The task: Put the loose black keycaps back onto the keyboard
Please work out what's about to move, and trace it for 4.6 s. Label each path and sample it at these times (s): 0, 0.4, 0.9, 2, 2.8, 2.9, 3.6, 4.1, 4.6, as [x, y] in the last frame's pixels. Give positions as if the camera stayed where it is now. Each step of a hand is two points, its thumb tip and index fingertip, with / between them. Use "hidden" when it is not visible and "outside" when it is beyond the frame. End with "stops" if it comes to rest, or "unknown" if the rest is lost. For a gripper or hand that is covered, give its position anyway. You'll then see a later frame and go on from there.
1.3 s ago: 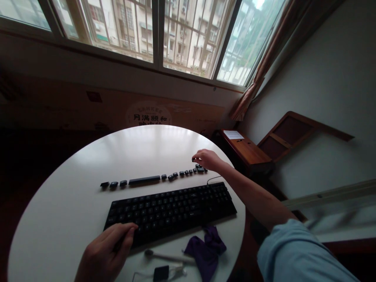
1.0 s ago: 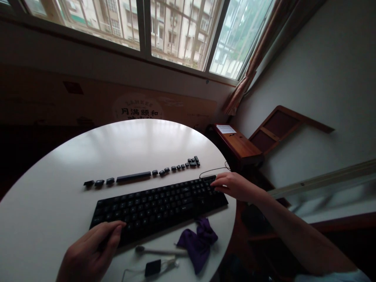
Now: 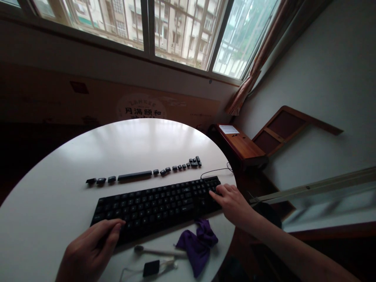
small black keycap: [194, 160] [193, 159] [191, 158] [218, 196] [217, 196] hidden hidden hidden hidden
small black keycap: hidden hidden hidden [195, 160] [195, 160] [195, 160] [195, 160] [197, 155] [223, 196]
left hand: [120, 231]/[121, 226] [119, 231]/[121, 227] [118, 231]/[121, 228] [120, 229]/[120, 222] [118, 229]/[118, 223] [118, 229]/[119, 223] [119, 231]/[122, 227] [118, 233]/[121, 228] [129, 223]/[129, 200]
right hand: [220, 198]/[209, 190] [194, 159]/[193, 156] [189, 159]/[188, 158] [221, 199]/[217, 196] [228, 203]/[215, 196] [225, 195]/[213, 188] [197, 160]/[194, 157] [198, 158]/[196, 157] [226, 197]/[221, 196]

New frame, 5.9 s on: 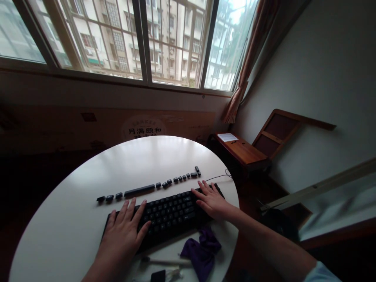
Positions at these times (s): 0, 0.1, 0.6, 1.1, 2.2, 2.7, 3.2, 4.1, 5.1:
oblong black keycap: [197, 169] [197, 169] [197, 168] [230, 194] hidden hidden hidden hidden hidden
black modifier keycap: [100, 200] [100, 200] [100, 200] [100, 200] [100, 200] [101, 203] [81, 227] [94, 279] [97, 275]
black modifier keycap: [110, 198] [110, 198] [110, 198] [110, 198] [110, 198] [110, 198] [110, 198] [111, 205] [113, 265]
left hand: [145, 222]/[143, 203] [145, 222]/[143, 203] [144, 222]/[143, 202] [138, 221]/[141, 204] [90, 211]/[94, 202] [99, 202]/[105, 199] [80, 232]/[84, 223] [89, 281]/[98, 272] [90, 281]/[100, 275]
right hand: [197, 200]/[192, 188] [200, 185]/[196, 179] [197, 170]/[197, 168] [229, 195]/[229, 192] [230, 222]/[228, 209] [230, 225]/[232, 209] [231, 228]/[232, 211] [114, 203]/[110, 201] [110, 273]/[112, 271]

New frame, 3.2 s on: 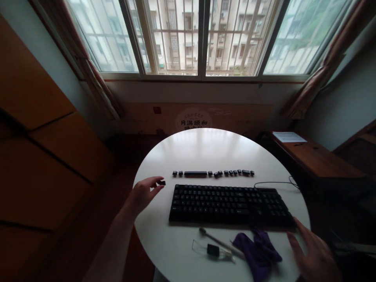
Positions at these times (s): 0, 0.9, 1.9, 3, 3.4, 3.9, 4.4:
black modifier keycap: [162, 183] [172, 218] stops
black modifier keycap: [175, 173] [174, 174] [180, 216] stops
left hand: [163, 185]/[164, 180] [169, 218]/[174, 215] [170, 218]/[174, 218] [182, 174]/[182, 171] [180, 171]/[181, 170] [178, 169]/[178, 167] [178, 172]/[178, 169]
right hand: [291, 237]/[293, 220] [179, 173]/[176, 171] [181, 220]/[181, 219] stops

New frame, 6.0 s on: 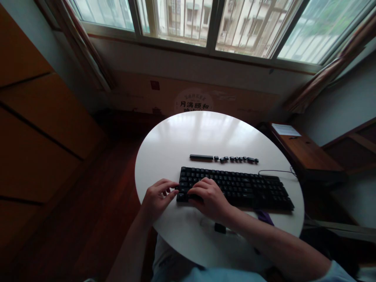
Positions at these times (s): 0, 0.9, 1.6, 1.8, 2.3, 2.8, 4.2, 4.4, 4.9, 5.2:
black modifier keycap: [190, 196] [199, 197] [196, 196] stops
black modifier keycap: [177, 190] [188, 195] stops
left hand: [177, 191]/[180, 186] [185, 197]/[189, 191] [185, 196]/[189, 192] [185, 196]/[189, 192] [183, 197]/[189, 194] [186, 197]/[189, 194] [163, 203]/[166, 191] [164, 203]/[167, 191] [173, 208]/[180, 197] [187, 212]/[198, 204]
right hand: [191, 199]/[189, 195] [201, 199]/[198, 197] [196, 199]/[196, 202] [197, 199]/[196, 201] [196, 199]/[195, 201] [196, 199]/[195, 200] [196, 198]/[197, 204] [196, 204]/[198, 205] [216, 162]/[211, 162] [208, 156]/[204, 154]

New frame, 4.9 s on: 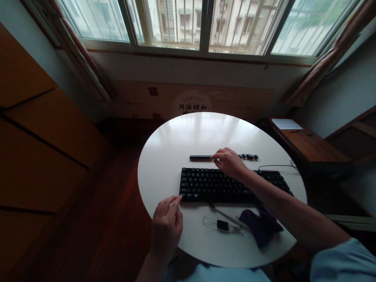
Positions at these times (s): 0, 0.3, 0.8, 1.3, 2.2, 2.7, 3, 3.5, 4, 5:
black spacebar keycap: [201, 158] [201, 158] [199, 156] [225, 201] [220, 196] [213, 178] [192, 161] [189, 163] stops
left hand: [176, 208]/[182, 197] [189, 211]/[199, 203] [188, 211]/[200, 204] [197, 222]/[199, 208] [187, 194]/[189, 189] [186, 199]/[189, 192] [186, 199]/[190, 194] [186, 200]/[190, 193] [189, 200]/[192, 195] [193, 196]/[196, 196]
right hand: [215, 161]/[211, 161] [207, 156]/[203, 154] [199, 156]/[195, 156] [229, 206]/[221, 203] [233, 201]/[228, 199] [225, 184]/[220, 179] [198, 163]/[195, 161] [200, 199]/[198, 197] stops

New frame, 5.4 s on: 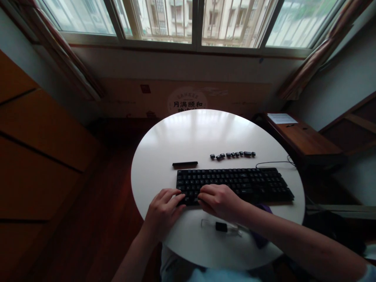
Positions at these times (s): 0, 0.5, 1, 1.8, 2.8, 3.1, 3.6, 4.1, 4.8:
black modifier keycap: [199, 201] [189, 212] [189, 211] [189, 211] [189, 211] [190, 212] [189, 214] [186, 199] [188, 200]
left hand: [182, 203]/[184, 196] [180, 203]/[185, 196] [182, 203]/[185, 200] [182, 203]/[187, 197] [182, 208]/[184, 201] [188, 214]/[192, 212] [188, 220]/[192, 221] [183, 200]/[185, 201] [184, 202]/[186, 200]
right hand: [199, 202]/[201, 204] [192, 217]/[196, 215] [190, 204]/[192, 203] [190, 203]/[188, 199] [199, 198]/[195, 194] [213, 201]/[208, 197] [218, 201]/[213, 197] [207, 204]/[202, 201] [198, 202]/[195, 199]

